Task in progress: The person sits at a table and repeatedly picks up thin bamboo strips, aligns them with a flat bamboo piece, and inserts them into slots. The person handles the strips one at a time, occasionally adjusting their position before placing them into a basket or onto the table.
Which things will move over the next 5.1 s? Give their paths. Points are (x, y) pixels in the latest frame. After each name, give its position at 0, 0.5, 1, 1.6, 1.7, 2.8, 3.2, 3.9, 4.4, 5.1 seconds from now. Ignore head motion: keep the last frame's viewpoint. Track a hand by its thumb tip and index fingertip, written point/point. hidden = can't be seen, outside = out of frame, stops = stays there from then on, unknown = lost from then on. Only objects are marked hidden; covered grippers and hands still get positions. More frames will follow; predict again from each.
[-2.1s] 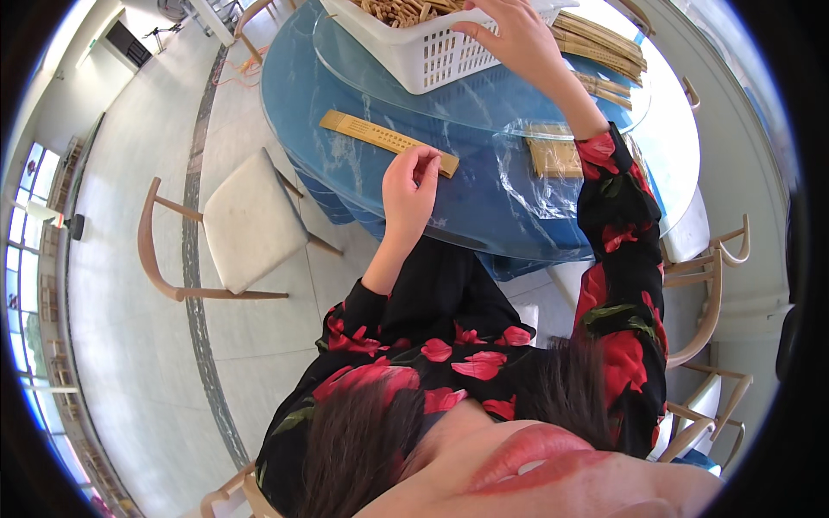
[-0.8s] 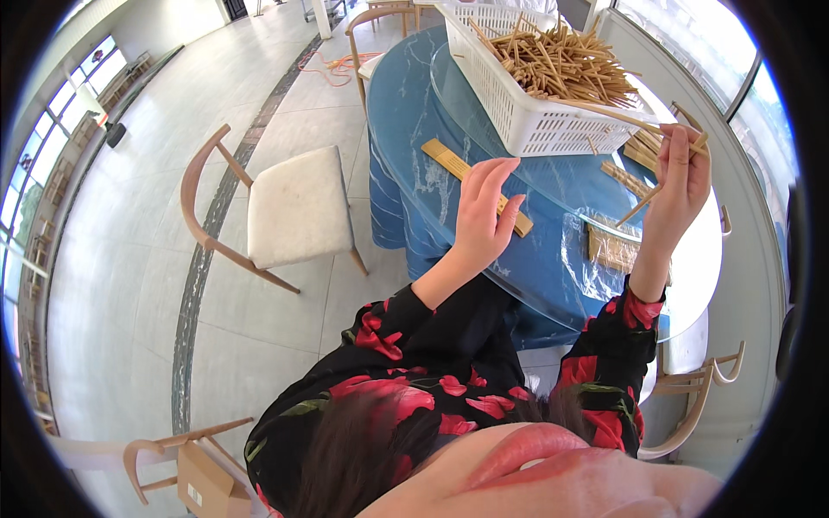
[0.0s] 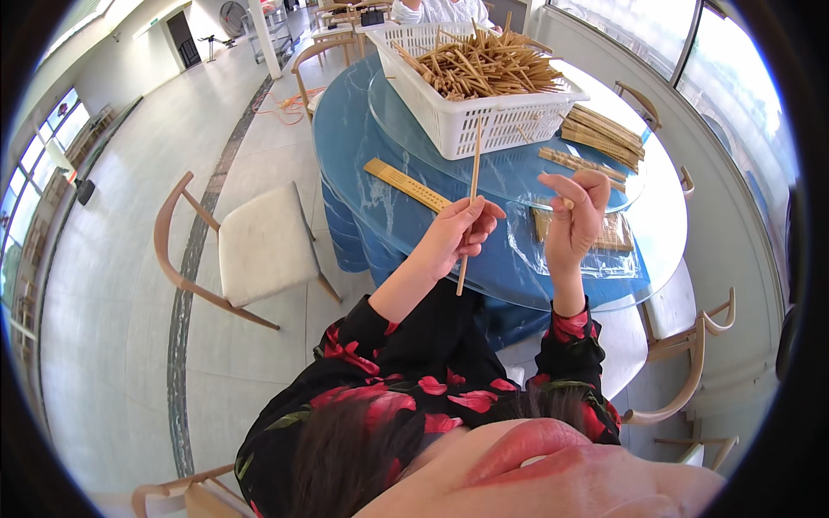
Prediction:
pair of bamboo chopsticks: (471, 205) (458, 208) (512, 196) (531, 202) (533, 202) (522, 221) (502, 193) (509, 180) (512, 190) (505, 187)
golden paper chopstick sleeve: (417, 192) (417, 192) (417, 192) (417, 192) (417, 192) (420, 195) (427, 203) (444, 177) (425, 184) (412, 195)
left hand: (480, 196)/(501, 212) (460, 196)/(477, 220) (504, 228)/(518, 243) (510, 246)/(509, 258) (510, 246)/(509, 258) (442, 212)/(451, 206) (450, 207)/(452, 205) (466, 171)/(463, 165) (450, 172)/(446, 174) (445, 175)/(441, 178)
right hand: (541, 200)/(541, 188) (502, 237)/(493, 210) (534, 154)/(504, 164) (579, 140)/(551, 193) (578, 141)/(549, 190) (491, 185)/(501, 207) (485, 197)/(495, 197) (490, 181)/(494, 181) (483, 186)/(481, 188) (473, 186)/(474, 188)

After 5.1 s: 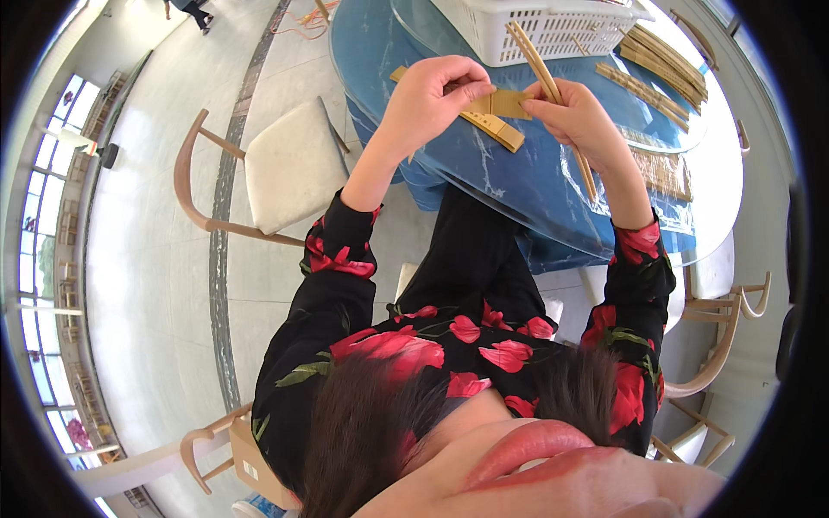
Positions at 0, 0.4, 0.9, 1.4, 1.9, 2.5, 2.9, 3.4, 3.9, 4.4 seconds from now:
pair of bamboo chopsticks: (560, 106) (558, 124) (575, 148) (584, 160) (576, 156) (599, 153) (582, 160) (583, 161) (564, 160) (491, 194)
golden paper chopstick sleeve: (447, 110) (466, 105) (486, 119) (493, 128) (476, 129) (457, 108) (469, 119) (475, 122) (495, 90) (472, 95)
left hand: (487, 87)/(482, 90) (519, 135)/(529, 109) (539, 155)/(546, 130) (541, 165)/(554, 142) (533, 158)/(543, 134) (491, 117)/(500, 94) (497, 131)/(512, 106) (499, 139)/(515, 116) (484, 112)/(482, 84) (469, 96)/(494, 97)
right hand: (521, 101)/(522, 103) (531, 117)/(534, 123) (546, 138)/(550, 148) (553, 151)/(556, 158) (548, 139)/(548, 148) (575, 140)/(569, 134) (565, 148)/(553, 146) (562, 151)/(550, 144) (545, 147)/(526, 124) (496, 161)/(480, 169)

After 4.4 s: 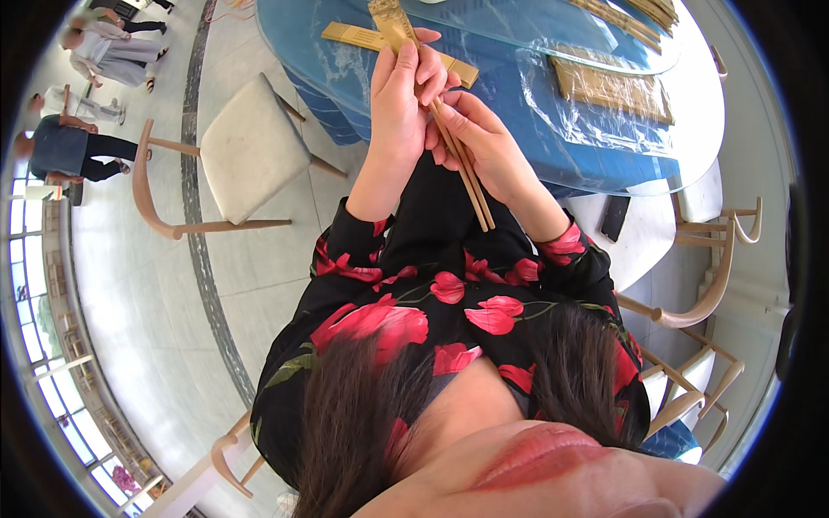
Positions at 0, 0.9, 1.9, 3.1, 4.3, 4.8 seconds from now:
pair of bamboo chopsticks: (447, 140) (414, 109) (419, 96) hidden hidden (369, 86)
golden paper chopstick sleeve: (399, 36) (377, 46) (415, 35) outside (625, 21) (625, 21)
left hand: (402, 39)/(431, 34) (377, 49)/(412, 36) (415, 79)/(443, 78) outside outside (298, 123)/(289, 113)
right hand: (446, 103)/(430, 115) (442, 184)/(440, 208) (441, 159)/(438, 170) (646, 15)/outside (479, 42)/(465, 22) (441, 67)/(435, 7)

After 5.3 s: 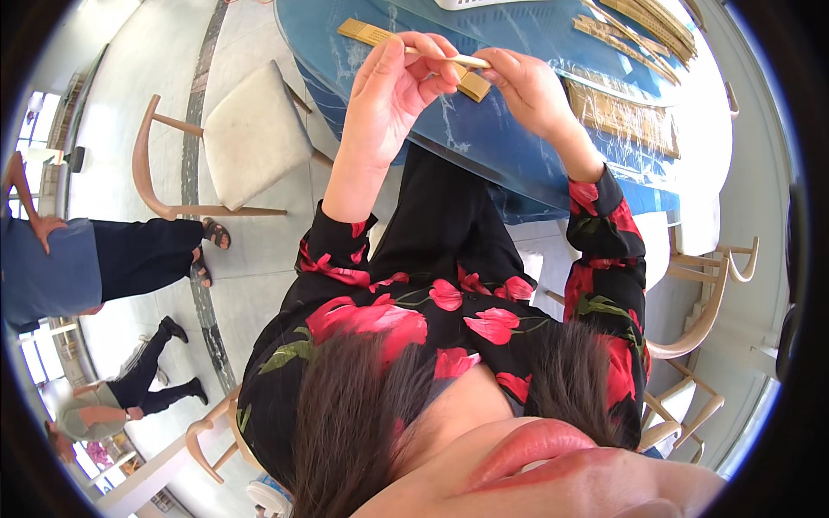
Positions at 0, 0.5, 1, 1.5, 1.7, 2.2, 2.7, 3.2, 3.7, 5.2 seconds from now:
pair of bamboo chopsticks: (460, 60) (501, 53) (534, 50) (534, 53) (526, 51) (521, 69) (520, 75) (513, 74) (525, 56) (560, 62)
pair of bamboo chopsticks: (460, 60) (501, 53) (534, 50) (534, 53) (526, 51) (521, 69) (520, 75) (513, 74) (525, 56) (560, 62)
golden paper chopstick sleeve: (414, 57) (414, 57) (414, 59) (413, 58) (425, 50) (440, 50) (439, 53) (427, 61) (426, 50) (415, 71)
left hand: (379, 39)/(434, 46) (454, 78)/(460, 64) (446, 76)/(459, 68) (447, 73)/(457, 67) (449, 50)/(452, 46) (459, 55)/(459, 53) (469, 66)/(464, 61) (481, 92)/(485, 69) (479, 71)/(495, 49) (480, 75)/(476, 58)
right hand: (480, 70)/(477, 59) (529, 49)/(531, 49) (519, 51)/(529, 54) (518, 51)/(525, 55) (508, 51)/(515, 47) (489, 67)/(489, 71) (484, 75)/(485, 73) (491, 78)/(502, 79) (500, 64)/(506, 69) (542, 58)/(541, 55)

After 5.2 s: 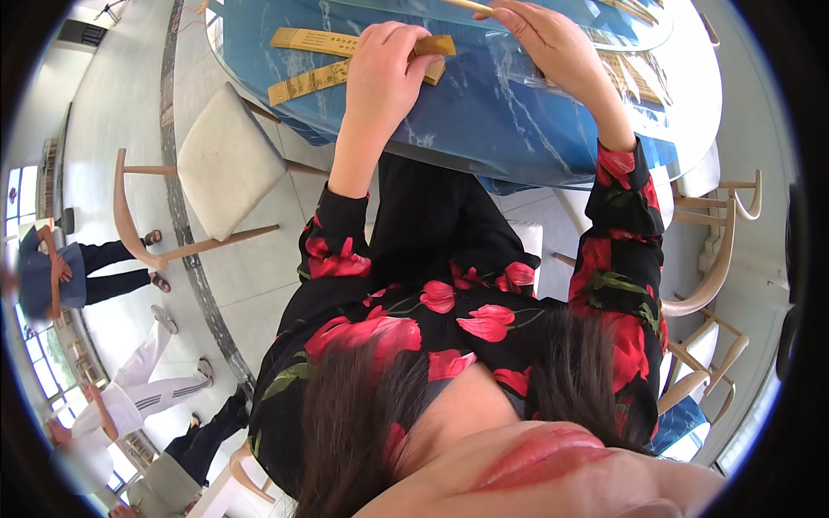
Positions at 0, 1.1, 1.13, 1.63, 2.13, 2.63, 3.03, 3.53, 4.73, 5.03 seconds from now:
pair of bamboo chopsticks: (518, 22) (496, 44) (496, 43) (496, 46) (489, 46) (484, 44) (511, 31) (491, 30) (474, 43) (478, 43)
pair of bamboo chopsticks: (518, 22) (496, 44) (496, 43) (496, 46) (489, 46) (484, 44) (511, 31) (491, 30) (474, 43) (478, 43)
golden paper chopstick sleeve: (359, 67) (371, 61) (371, 61) (375, 57) (369, 67) (370, 77) (363, 76) (317, 72) (314, 77) (320, 58)
left hand: (431, 54)/(423, 37) (439, 64)/(450, 32) (440, 65)/(452, 32) (441, 68)/(454, 36) (447, 68)/(451, 37) (444, 63)/(451, 34) (434, 55)/(437, 31) (369, 47)/(369, 22) (386, 63)/(393, 30) (371, 40)/(383, 22)
right hand: (496, 21)/(495, 17) (454, 53)/(463, 59) (451, 54)/(461, 57) (459, 56)/(464, 62) (447, 58)/(458, 58) (447, 51)/(446, 56) (463, 32)/(454, 18) (482, 37)/(458, 17) (453, 55)/(449, 34) (455, 54)/(454, 34)

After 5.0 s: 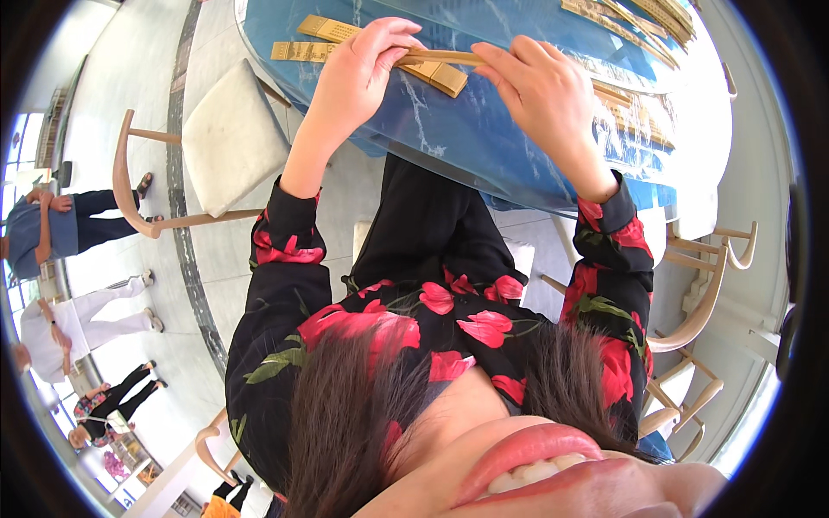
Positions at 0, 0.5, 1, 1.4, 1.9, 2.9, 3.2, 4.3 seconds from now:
pair of bamboo chopsticks: (505, 65) (512, 74) (445, 75) (423, 115) (418, 118) hidden hidden hidden
pair of bamboo chopsticks: (505, 65) (512, 74) (445, 75) (423, 115) (418, 118) hidden hidden hidden
golden paper chopstick sleeve: (350, 53) (378, 43) (343, 19) (367, 25) (396, 66) (659, 69) (637, 17) (591, 12)
left hand: (402, 44)/(417, 29) (461, 47)/(463, 47) (350, 5)/(390, 3) (369, 34)/(410, 43) (382, 63)/(421, 56) (514, 163)/(520, 176) (448, 3)/outside (344, 24)/(332, 7)
right hand: (481, 72)/(483, 52) (474, 70)/(482, 60) (463, 86)/(453, 72) (464, 194)/(461, 217) (440, 200)/(432, 217) (661, 58)/(630, 43) (636, 31)/(640, 30) (613, 37)/(612, 13)

